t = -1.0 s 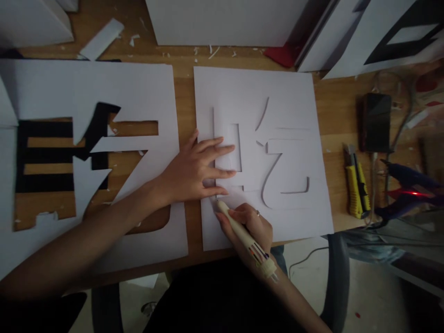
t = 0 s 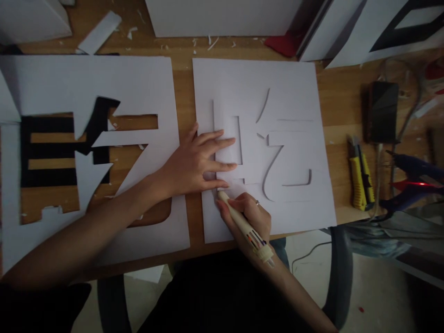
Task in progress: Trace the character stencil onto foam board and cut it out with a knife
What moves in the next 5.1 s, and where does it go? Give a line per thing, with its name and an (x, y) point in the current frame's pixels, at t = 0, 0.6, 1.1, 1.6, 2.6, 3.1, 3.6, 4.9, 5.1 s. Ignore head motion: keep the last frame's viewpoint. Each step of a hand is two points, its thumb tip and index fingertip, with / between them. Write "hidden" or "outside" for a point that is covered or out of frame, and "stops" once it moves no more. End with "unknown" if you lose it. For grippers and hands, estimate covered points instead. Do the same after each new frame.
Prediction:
cream multicolor ballpoint pen: (246, 228) (255, 230) (258, 232) (277, 228) (265, 227) (262, 228) (264, 228) (242, 234) (239, 234)
right hand: (221, 203)/(228, 209) (229, 200)/(236, 211) (235, 198)/(239, 212) (249, 197)/(255, 214) (238, 205)/(245, 208) (237, 204)/(244, 210) (238, 206)/(246, 212) (218, 209)/(224, 213) (216, 210)/(222, 212)

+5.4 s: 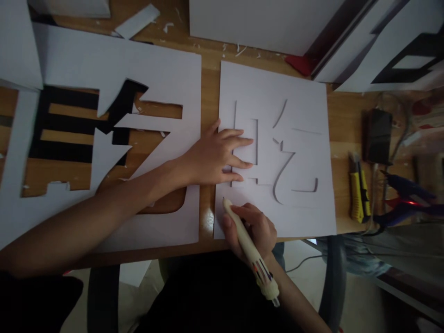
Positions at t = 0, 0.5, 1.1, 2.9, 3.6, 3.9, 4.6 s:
cream multicolor ballpoint pen: (252, 252) (339, 197) (281, 198) (225, 166) (219, 163) (220, 163) (217, 164)
left hand: (240, 177)/(248, 169) (245, 169)/(252, 169) (246, 169)/(258, 168) unknown
right hand: (227, 215)/(232, 211) (303, 170)/(317, 155) (266, 178)/(266, 163) (212, 175)/(228, 172) (206, 174)/(219, 175) (209, 174)/(220, 174) (212, 175)/(222, 174)

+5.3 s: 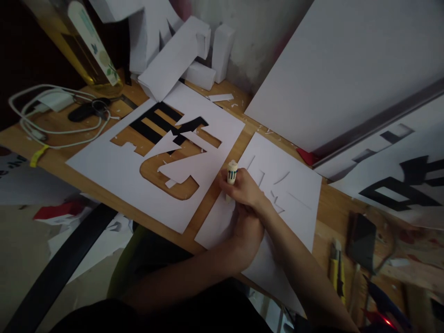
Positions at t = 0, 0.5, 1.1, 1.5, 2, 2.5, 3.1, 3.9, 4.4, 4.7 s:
cream multicolor ballpoint pen: (231, 177) (234, 179) (240, 174) (243, 170) (243, 179) (243, 178) (257, 168) (268, 149) (271, 143) (286, 146)
left hand: (253, 209)/(265, 193) (249, 209)/(263, 191) (251, 212)/(258, 197) (253, 212)/(251, 199) (251, 212)/(252, 201) (250, 212)/(251, 201) (257, 212)/(255, 195) (261, 213)/(262, 192) stops
right hand: (223, 184)/(233, 186) (224, 185)/(234, 189) (229, 180)/(239, 184) (233, 177)/(242, 179) (230, 180)/(241, 186) (231, 181)/(242, 185) (241, 170)/(251, 177) (255, 151)/(262, 159) (258, 146)/(264, 152) (272, 137)/(278, 149)

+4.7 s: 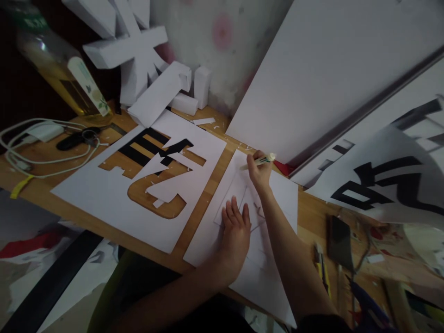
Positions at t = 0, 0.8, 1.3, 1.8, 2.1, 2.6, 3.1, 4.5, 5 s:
cream multicolor ballpoint pen: (259, 162) (268, 171) (269, 171) (276, 170) (259, 170) (266, 169) (269, 161) (243, 157) (241, 157)
left hand: (243, 224)/(245, 205) (243, 223)/(245, 204) (219, 210)/(235, 205) (224, 207)/(235, 205) (230, 207)/(235, 204) (248, 195)/(250, 183) (253, 197)/(249, 187) (253, 201)/(250, 194) (252, 199)/(251, 194)
right hand: (247, 155)/(254, 165) (267, 161)/(255, 164) (267, 160)/(255, 166) (278, 160)/(263, 161) (258, 161)/(248, 163) (267, 159)/(259, 162) (249, 157)/(255, 167) (232, 161)/(242, 164) (231, 161)/(239, 165)

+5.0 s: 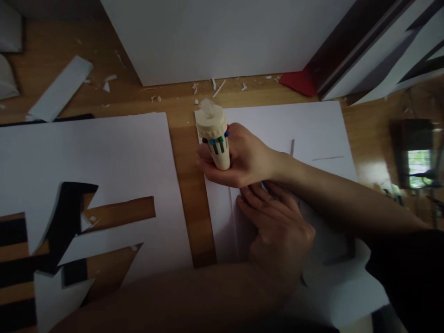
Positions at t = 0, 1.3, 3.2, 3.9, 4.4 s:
cream multicolor ballpoint pen: (216, 141) (239, 109) (279, 56) (369, 298) (344, 282)
left hand: (280, 204)/(269, 185) (278, 201)/(265, 179) (272, 201)/(261, 184) (253, 210)/(260, 179) (263, 208)/(265, 184)
right hand: (201, 165)/(225, 166) (202, 136)/(233, 140) (225, 78)/(261, 91) (322, 281)/(351, 268) (311, 282)/(327, 264)

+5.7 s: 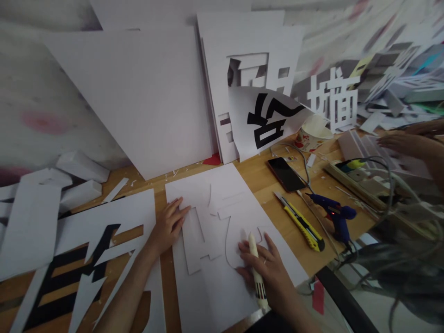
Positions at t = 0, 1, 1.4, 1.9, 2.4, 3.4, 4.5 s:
cream multicolor ballpoint pen: (257, 272) (259, 272) (260, 274) (200, 204) (200, 194) (198, 202) (204, 206)
right hand: (242, 265)/(241, 259) (242, 267)/(241, 259) (246, 267)/(244, 260) (183, 203)/(193, 209) (189, 196)/(196, 203) (187, 203)/(194, 207) (187, 206)/(191, 203)

